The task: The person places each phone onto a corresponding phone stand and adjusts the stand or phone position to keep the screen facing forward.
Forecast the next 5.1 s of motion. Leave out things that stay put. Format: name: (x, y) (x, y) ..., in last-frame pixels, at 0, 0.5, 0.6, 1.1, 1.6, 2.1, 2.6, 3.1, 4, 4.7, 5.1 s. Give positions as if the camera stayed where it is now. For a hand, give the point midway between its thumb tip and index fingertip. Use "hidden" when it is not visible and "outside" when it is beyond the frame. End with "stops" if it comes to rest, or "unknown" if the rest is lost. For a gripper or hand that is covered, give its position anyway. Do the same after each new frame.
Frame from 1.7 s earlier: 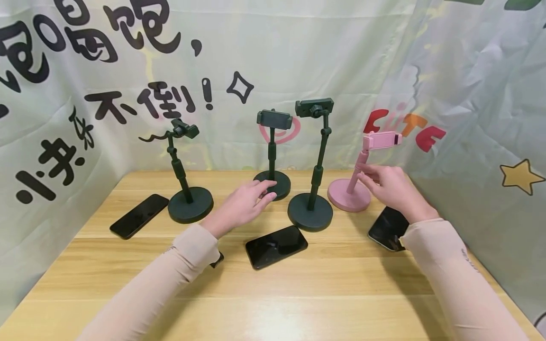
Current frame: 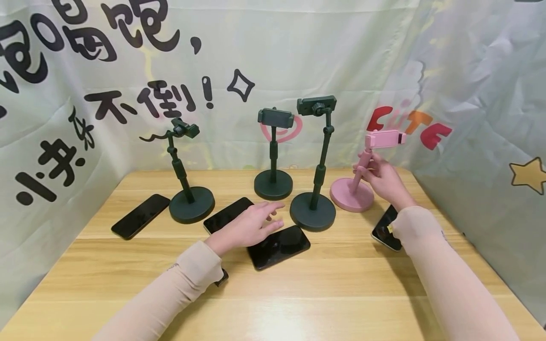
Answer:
pink phone stand: (360, 171) (360, 173) (360, 174) (362, 178) (368, 185) (370, 190) (372, 197) (361, 211) (334, 226) (305, 227) (297, 223)
all-black phone: (279, 247) (279, 247) (279, 247) (279, 247) (279, 247) (279, 247) (279, 247) (279, 247) (280, 242) (268, 232) (263, 219)
left hand: (288, 215) (289, 215) (288, 215) (289, 215) (289, 218) (289, 219) (291, 220) (294, 221) (302, 236) (292, 245) (288, 247)
right hand: (364, 162) (364, 163) (365, 164) (366, 169) (373, 178) (374, 182) (374, 193) (364, 209) (337, 221) (305, 219) (298, 213)

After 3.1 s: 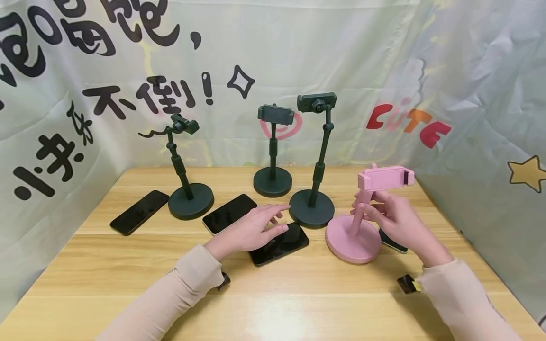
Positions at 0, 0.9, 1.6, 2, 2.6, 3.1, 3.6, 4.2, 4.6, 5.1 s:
pink phone stand: (361, 208) (334, 223) (305, 224) (297, 220) stops
all-black phone: (279, 244) (280, 239) (267, 229) (263, 215) stops
left hand: (293, 218) (301, 233) (291, 242) (287, 243) (282, 249) stops
right hand: (363, 206) (336, 218) (305, 216) (297, 210) (295, 211) (295, 210) (294, 210) (297, 213) (318, 208) (358, 195)

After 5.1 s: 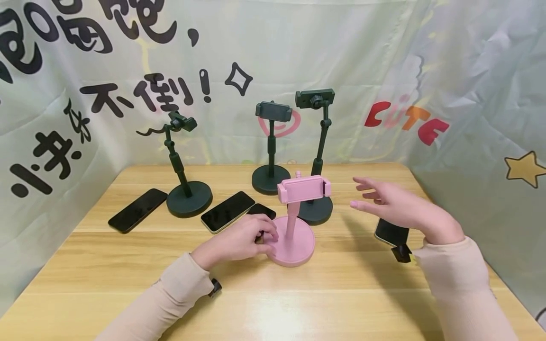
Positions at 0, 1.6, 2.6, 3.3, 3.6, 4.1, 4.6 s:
black phone with silver edge: (392, 228) (392, 228) (393, 222) (388, 218) (386, 217) (380, 215) (374, 218)
left hand: (280, 246) (282, 212) stops
right hand: (356, 192) (411, 211) (409, 220) (396, 214) (389, 216) (382, 215) (371, 215)

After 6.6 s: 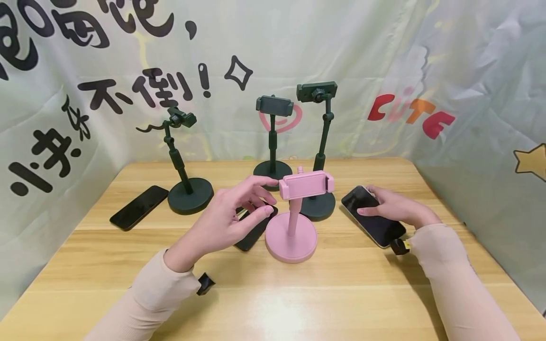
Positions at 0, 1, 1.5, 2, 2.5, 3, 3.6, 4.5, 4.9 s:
black phone with silver edge: (373, 216) (373, 210) (371, 203) (371, 198) (371, 191) (371, 184) (373, 179) (386, 163) (395, 154)
left hand: (281, 198) (281, 200) (281, 200) (281, 200) (281, 200) (282, 202) (283, 204) (287, 198) (293, 195)
right hand: (367, 199) (363, 200) (364, 193) (365, 189) (367, 179) (369, 173) (372, 166) (389, 145) (402, 134)

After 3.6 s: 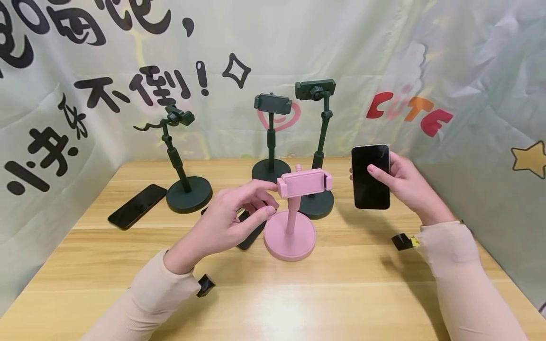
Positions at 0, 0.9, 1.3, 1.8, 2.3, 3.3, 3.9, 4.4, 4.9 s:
black phone with silver edge: (371, 177) (385, 161) (393, 152) (402, 139) (404, 131) (333, 114) (322, 126) stops
left hand: (281, 203) (286, 197) (292, 194) (293, 192) (288, 189) (287, 193) stops
right hand: (370, 164) (388, 143) (400, 132) (411, 116) (412, 105) (343, 88) (329, 103) (324, 105) (319, 108)

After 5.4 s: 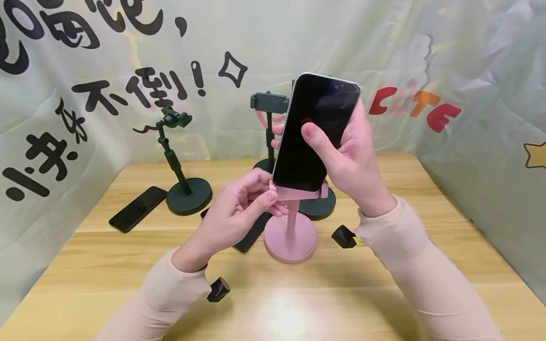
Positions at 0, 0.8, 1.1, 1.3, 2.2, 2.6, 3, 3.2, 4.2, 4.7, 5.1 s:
pink phone stand: (293, 212) (291, 213) (291, 213) (290, 213) (289, 215) (290, 215) (288, 215) (288, 215) (283, 234) stops
black phone with silver edge: (315, 132) (311, 142) (311, 145) (311, 147) (309, 159) (309, 158) (306, 158) (307, 158) (302, 180) stops
right hand: (314, 109) (309, 119) (309, 123) (309, 126) (309, 142) (313, 132) (311, 119) (310, 123) (307, 149) stops

